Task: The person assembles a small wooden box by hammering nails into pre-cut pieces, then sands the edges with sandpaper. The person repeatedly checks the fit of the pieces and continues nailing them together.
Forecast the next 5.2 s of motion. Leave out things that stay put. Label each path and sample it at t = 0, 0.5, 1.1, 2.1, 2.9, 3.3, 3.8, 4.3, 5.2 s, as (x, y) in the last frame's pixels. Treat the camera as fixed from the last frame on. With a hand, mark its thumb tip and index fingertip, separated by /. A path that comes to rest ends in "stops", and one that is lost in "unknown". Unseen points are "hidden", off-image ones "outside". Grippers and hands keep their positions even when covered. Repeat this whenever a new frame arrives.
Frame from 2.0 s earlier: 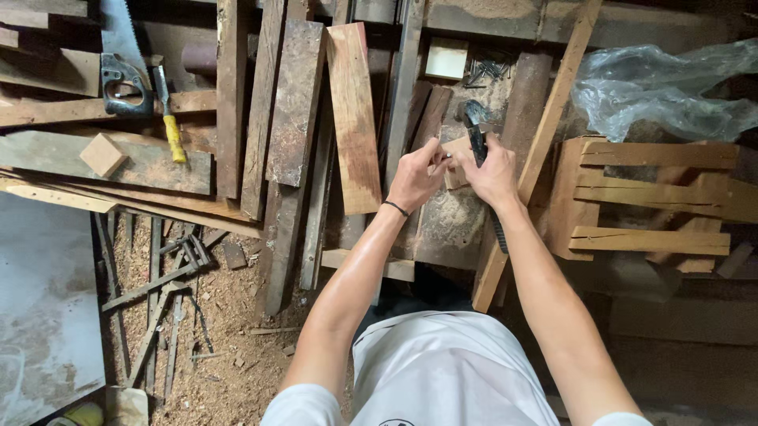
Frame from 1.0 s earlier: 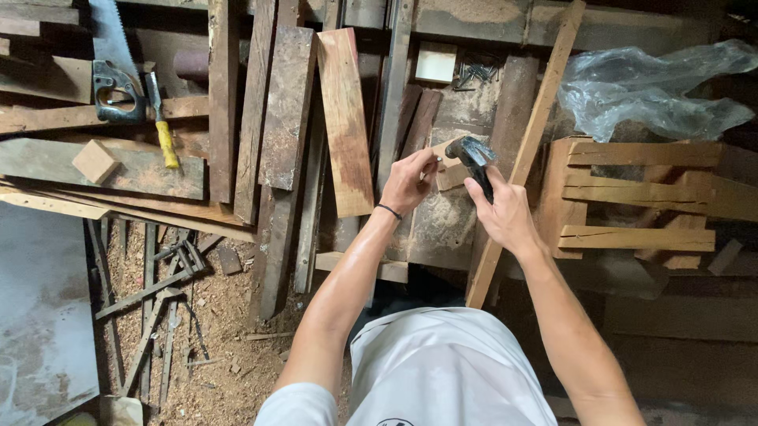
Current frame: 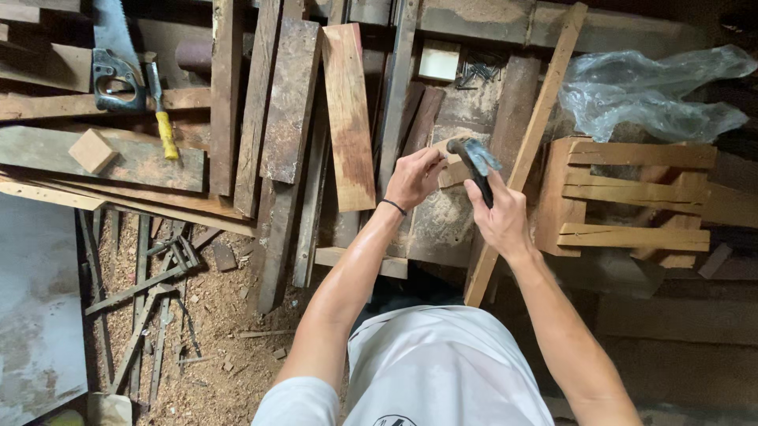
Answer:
claw hammer with black handle: (481, 179) (477, 181) (481, 180) (481, 174) (484, 169) (473, 155) (466, 154) (468, 157) (514, 179)
left hand: (443, 164)/(437, 158) (437, 172)/(440, 159) (446, 167)/(435, 140) (442, 169)/(439, 140) (441, 167)/(438, 137) (439, 167)/(436, 135) (438, 169)/(437, 137) (438, 172)/(439, 137) (444, 165)/(452, 143)
right hand: (469, 183)/(478, 159) (465, 186)/(472, 170) (469, 186)/(477, 170) (470, 180)/(478, 175) (450, 176)/(473, 174) (443, 163)/(452, 150) (440, 160)/(449, 148) (439, 167)/(451, 147) (492, 174)/(499, 177)

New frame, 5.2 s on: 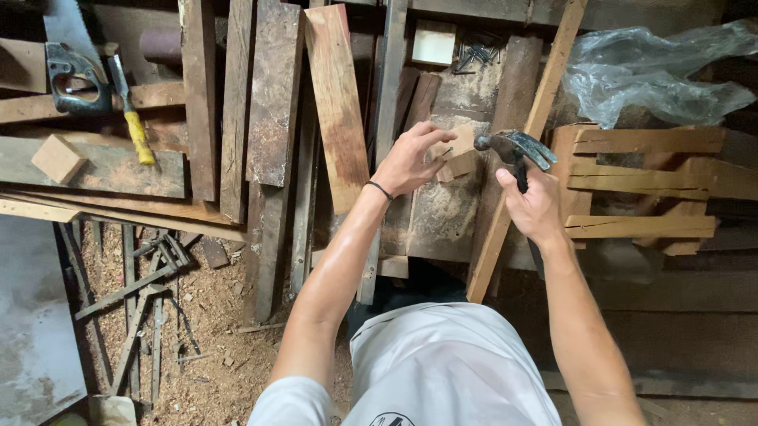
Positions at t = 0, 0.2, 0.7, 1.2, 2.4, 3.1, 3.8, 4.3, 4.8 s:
claw hammer with black handle: (520, 174) (519, 172) (515, 172) (515, 168) (496, 153) (489, 171) (477, 178) (479, 183) (485, 187)
left hand: (446, 160)/(453, 137) (438, 164)/(450, 143) (441, 163)/(446, 149) (445, 153)/(443, 148) (442, 165)/(446, 155) (442, 160)/(446, 148) (442, 164)/(443, 151) stops
right hand: (497, 169)/(504, 171) (498, 169)/(505, 159) (496, 170)/(500, 156) (495, 167)/(501, 161) (471, 142)/(483, 149) (477, 171)/(478, 170) (465, 183)/(467, 173) (466, 186)/(471, 175) (468, 192)/(465, 177)

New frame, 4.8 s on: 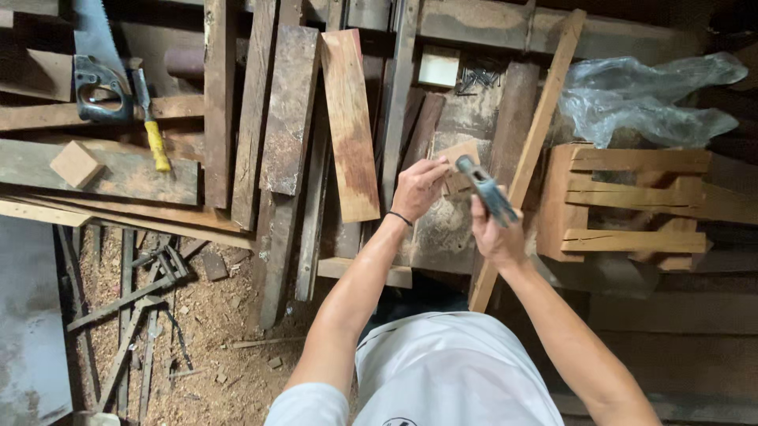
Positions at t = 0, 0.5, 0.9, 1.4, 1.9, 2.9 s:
left hand: (444, 176)/(446, 167) (457, 190)/(452, 162) (455, 182)/(447, 141) (451, 177)/(446, 147) stops

